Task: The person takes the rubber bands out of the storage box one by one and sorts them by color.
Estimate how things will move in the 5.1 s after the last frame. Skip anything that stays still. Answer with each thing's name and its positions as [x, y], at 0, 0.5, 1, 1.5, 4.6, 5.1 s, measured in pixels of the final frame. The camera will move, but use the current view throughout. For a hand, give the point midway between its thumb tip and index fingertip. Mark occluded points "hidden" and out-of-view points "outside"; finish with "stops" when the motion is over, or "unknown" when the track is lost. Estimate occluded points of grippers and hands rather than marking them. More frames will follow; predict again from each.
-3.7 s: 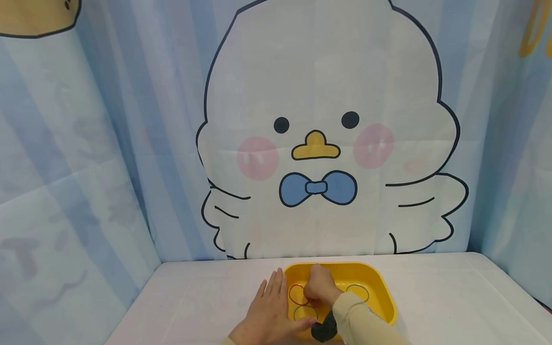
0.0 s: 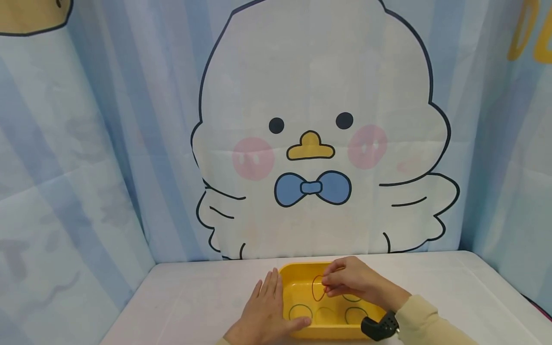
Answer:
red rubber band: [318, 287] [332, 291] [349, 296] [365, 311] hidden hidden
right hand: [322, 276] [336, 278] [353, 284] [370, 297] [406, 336] [394, 312]

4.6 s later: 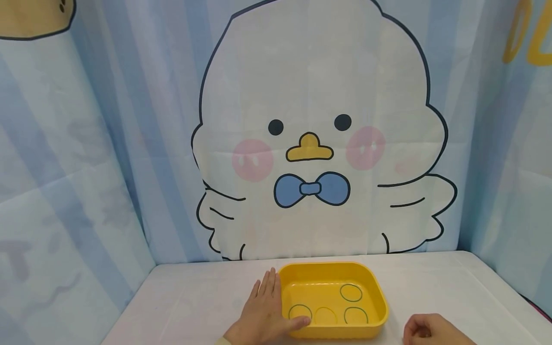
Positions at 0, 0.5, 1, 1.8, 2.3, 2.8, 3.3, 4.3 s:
right hand: [405, 335] [392, 311] [376, 296] unknown

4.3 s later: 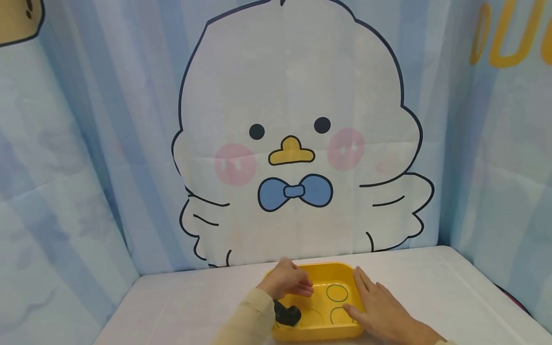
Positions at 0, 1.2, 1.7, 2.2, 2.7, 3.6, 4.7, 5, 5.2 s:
left hand: [310, 276] [323, 286] [327, 287] [327, 291] [327, 288] [326, 291] [329, 285] [327, 283] [324, 279]

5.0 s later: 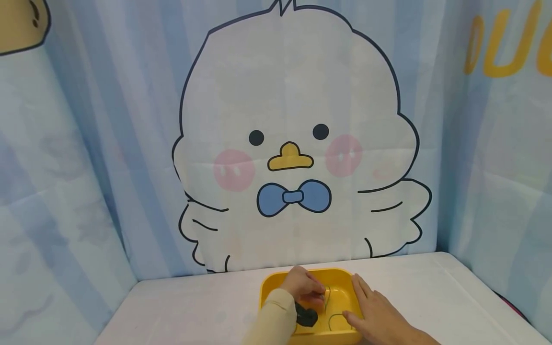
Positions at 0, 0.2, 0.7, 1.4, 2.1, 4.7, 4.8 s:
green rubber band: [327, 298] [329, 294] [320, 290] [305, 296] [279, 313] hidden hidden
left hand: [326, 288] [322, 284] [316, 280] [299, 284] [273, 301] unknown

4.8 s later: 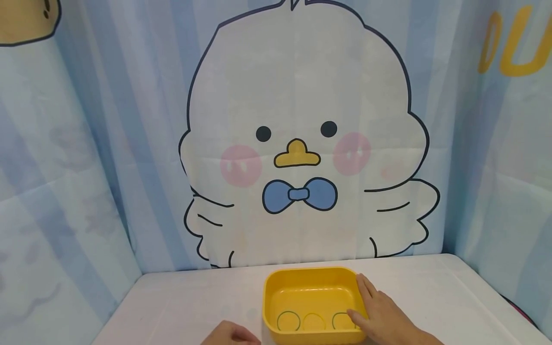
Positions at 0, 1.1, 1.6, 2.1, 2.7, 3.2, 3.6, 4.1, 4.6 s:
left hand: [259, 341] [275, 288] [286, 292] [287, 301] [288, 300] [290, 309] [291, 313] [293, 311] [296, 309]

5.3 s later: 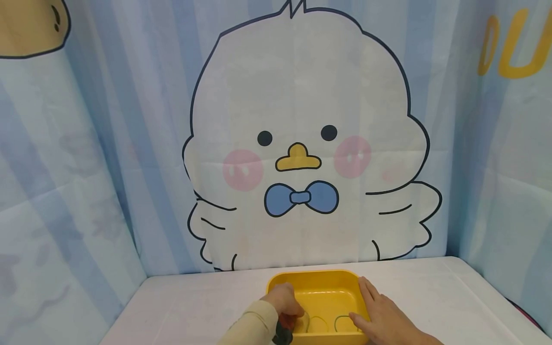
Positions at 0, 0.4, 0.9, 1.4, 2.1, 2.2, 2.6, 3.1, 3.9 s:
green rubber band: [303, 321] [305, 325] [306, 326] [307, 320] [310, 320] [310, 319] [304, 309] [296, 306] [279, 327]
left hand: [299, 311] [298, 314] [298, 315] [299, 310] [303, 313] [303, 310] [300, 299] [292, 293] [275, 314]

